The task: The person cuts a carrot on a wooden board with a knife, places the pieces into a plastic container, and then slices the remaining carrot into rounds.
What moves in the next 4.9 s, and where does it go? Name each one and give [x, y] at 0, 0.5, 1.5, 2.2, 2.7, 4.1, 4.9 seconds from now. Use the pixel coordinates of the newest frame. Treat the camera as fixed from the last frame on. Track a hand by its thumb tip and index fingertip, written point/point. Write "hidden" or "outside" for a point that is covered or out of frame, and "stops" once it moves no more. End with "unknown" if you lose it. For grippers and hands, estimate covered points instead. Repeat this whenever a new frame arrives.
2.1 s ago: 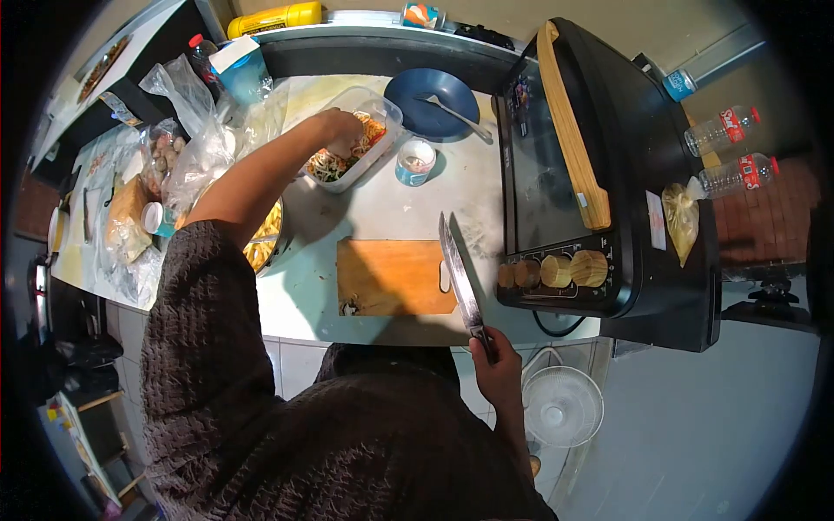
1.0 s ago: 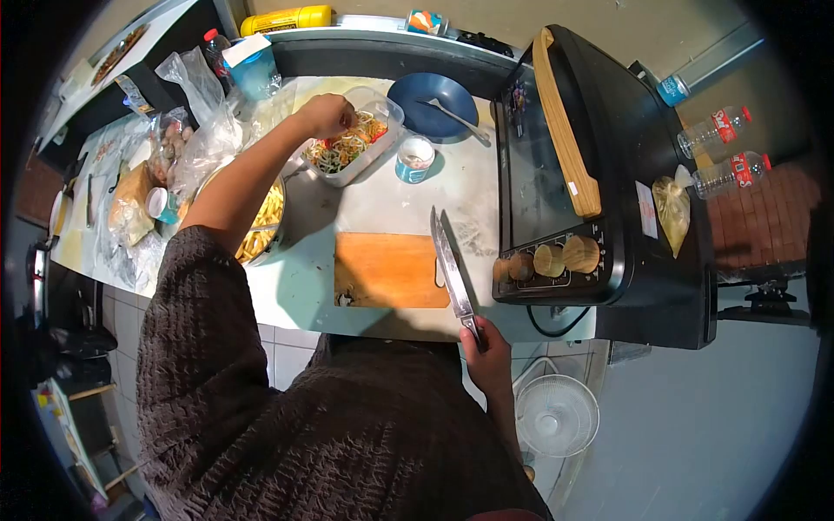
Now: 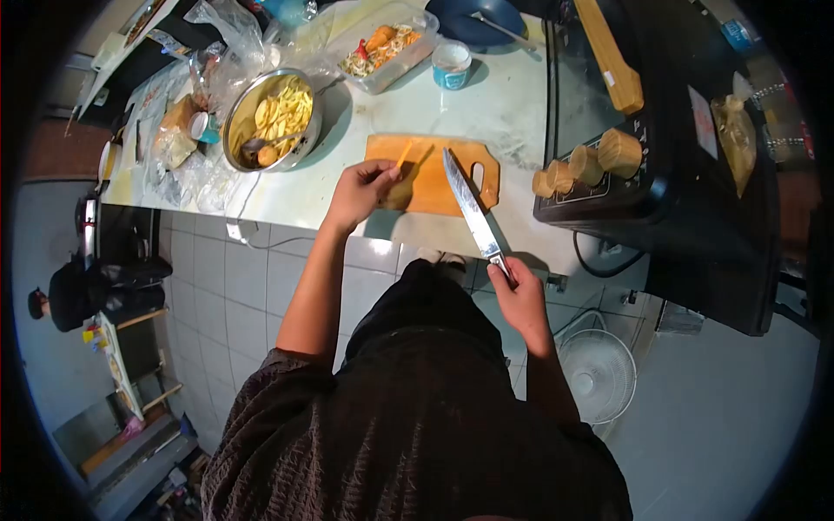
steel kitchen knife: [476, 216] [474, 219] [447, 192] [469, 188] [419, 206] [417, 203] [468, 132]
thin carrot stick: [403, 155] [362, 57] [372, 1] [384, 16] [367, 158] [344, 164] [327, 179]
left hand: [398, 167]/[400, 169] [360, 70]/[369, 74] [367, 8]/[374, 10] [377, 23]/[382, 23] [353, 166]/[355, 159] [334, 174]/[334, 167] [318, 190]/[318, 183]
right hand: [490, 267]/[496, 262] [491, 267]/[494, 261] [431, 250]/[444, 250] [472, 237]/[473, 246] [438, 243]/[449, 254] [447, 239]/[437, 254] [495, 185]/[501, 160]

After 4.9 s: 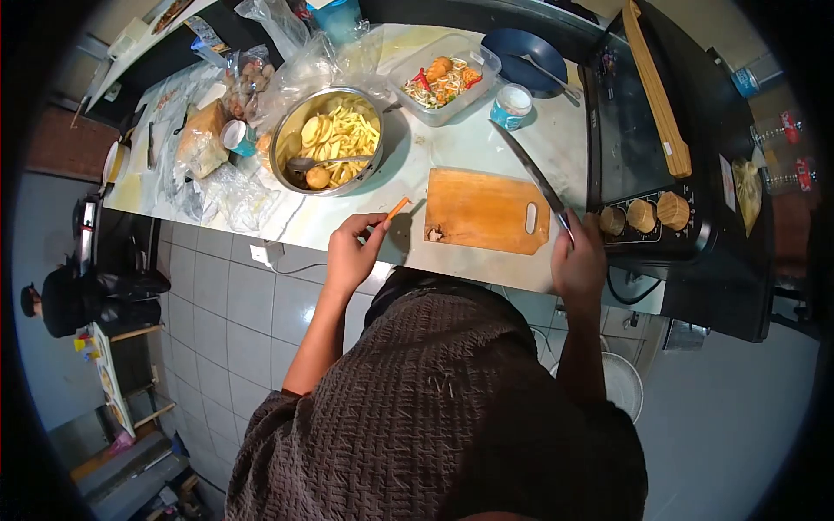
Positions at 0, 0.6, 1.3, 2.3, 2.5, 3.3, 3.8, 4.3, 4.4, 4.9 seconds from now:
steel kitchen knife: [538, 177] [523, 230] [505, 231] [501, 228] [507, 234] [503, 231] stops
thin carrot stick: [396, 210] [480, 204] stops
left hand: [387, 221]/[385, 213] [465, 205]/[466, 198] [477, 210]/[479, 203] [481, 206]/[481, 202] stops
right hand: [561, 228]/[565, 205] [535, 283]/[530, 289] [520, 282]/[523, 275] [513, 280]/[517, 273] [518, 285]/[522, 277] [515, 283]/[520, 274] stops

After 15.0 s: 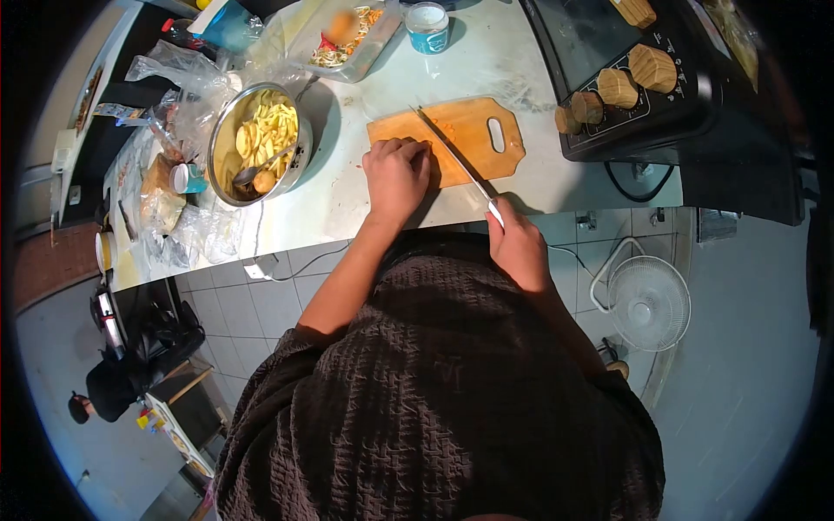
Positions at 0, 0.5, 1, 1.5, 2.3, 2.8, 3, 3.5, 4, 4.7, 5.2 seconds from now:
right hand: [490, 213]/[497, 204] [487, 214]/[493, 205] [480, 208]/[487, 195] [491, 210]/[495, 196] [484, 208]/[490, 198] [485, 210]/[491, 194] [483, 211]/[490, 196] [479, 206]/[486, 190] [495, 208]/[501, 195] [486, 212]/[492, 197] [484, 206]/[491, 202]

